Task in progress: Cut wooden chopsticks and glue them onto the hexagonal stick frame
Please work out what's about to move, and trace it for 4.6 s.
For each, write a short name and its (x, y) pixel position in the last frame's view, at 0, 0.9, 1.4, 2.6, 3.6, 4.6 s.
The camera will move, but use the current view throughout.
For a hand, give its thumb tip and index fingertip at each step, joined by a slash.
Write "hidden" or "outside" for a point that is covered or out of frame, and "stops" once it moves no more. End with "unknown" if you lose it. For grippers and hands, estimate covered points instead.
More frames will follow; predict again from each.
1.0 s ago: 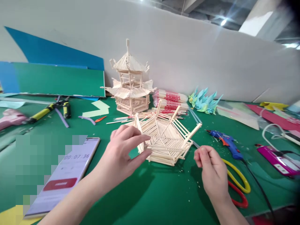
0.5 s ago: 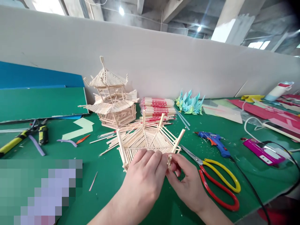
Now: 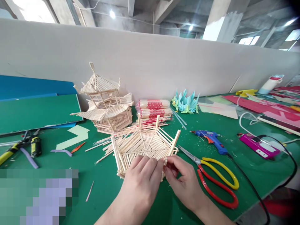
hexagonal wooden stick frame: (144, 150) (144, 151) (144, 150) (143, 152) (141, 158) (138, 151)
left hand: (162, 172)/(165, 165) (161, 173)/(166, 167) (160, 173)/(165, 170) (162, 177)/(167, 163) (123, 182)/(127, 167) (117, 178)/(127, 175)
right hand: (164, 167)/(162, 168) (165, 167)/(162, 169) (164, 167)/(162, 170) (166, 169)/(162, 165) (154, 176)/(148, 165) (131, 170)/(131, 177)

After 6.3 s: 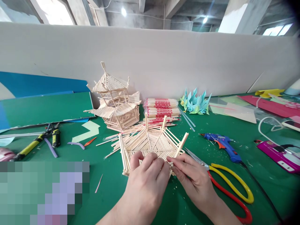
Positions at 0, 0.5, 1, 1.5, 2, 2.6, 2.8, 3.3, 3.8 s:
hexagonal wooden stick frame: (151, 151) (151, 150) (151, 152) (150, 152) (149, 150) (148, 150) (148, 151) (147, 146) (149, 144)
left hand: (166, 168)/(168, 172) (168, 167)/(168, 173) (167, 169)/(171, 169) (167, 168)/(169, 172) (167, 170)/(169, 171) (142, 177)/(144, 165) (134, 180)/(136, 161) (147, 170)/(151, 164) (164, 165)/(166, 170)
right hand: (174, 170)/(164, 158) (175, 171)/(165, 161) (174, 172)/(165, 158) (174, 171)/(165, 159) (175, 172)/(165, 160) (177, 173)/(170, 157) (176, 175)/(170, 160) (188, 165)/(185, 157) (232, 148)/(236, 143)

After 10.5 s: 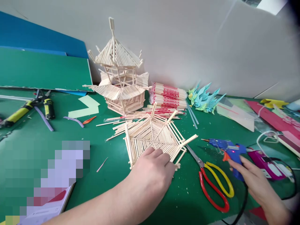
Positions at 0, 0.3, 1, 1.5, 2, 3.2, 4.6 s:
blue hot glue gun: (232, 151) (225, 150) stops
right hand: (230, 160)/(227, 158) (225, 156)/(227, 155) (178, 166)/(169, 164) (177, 164)/(171, 170) (177, 165)/(174, 172) (182, 161)/(174, 159) (177, 170)/(174, 165)

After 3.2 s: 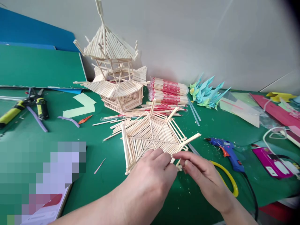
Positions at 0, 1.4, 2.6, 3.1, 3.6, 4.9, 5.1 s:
hexagonal wooden stick frame: (153, 141) (154, 140) (153, 148) (152, 145) (154, 143) stops
left hand: (170, 172)/(170, 183) (171, 173)/(171, 184) (142, 180)/(123, 151) (138, 171)/(142, 161) (138, 169)/(143, 159) (139, 167)/(143, 158) (139, 166)/(142, 156)
right hand: (183, 163)/(175, 161) (178, 173)/(175, 168) (181, 175)/(177, 167) (179, 173)/(174, 165) (179, 173)/(173, 166) (180, 174)/(176, 162) (179, 175)/(175, 162)

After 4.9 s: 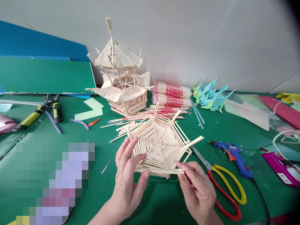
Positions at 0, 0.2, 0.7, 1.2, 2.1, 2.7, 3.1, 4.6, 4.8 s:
hexagonal wooden stick frame: (158, 144) (158, 144) (158, 145) (157, 149) (159, 147) (160, 150) (160, 150) (161, 155) (160, 155)
left hand: (143, 167)/(147, 158) (143, 166)/(147, 157) (143, 167)/(145, 153) (143, 172)/(136, 151) (138, 168)/(141, 151) (157, 174)/(163, 173) (157, 174)/(164, 174) (136, 185)/(137, 164) (136, 185)/(138, 165)
right hand: (183, 175)/(178, 163) (182, 176)/(178, 163) (182, 178)/(177, 164) (180, 176)/(176, 165) (181, 175)/(176, 165) (190, 179)/(185, 163) (188, 179)/(183, 165) (173, 179)/(179, 163) (172, 178)/(176, 162)

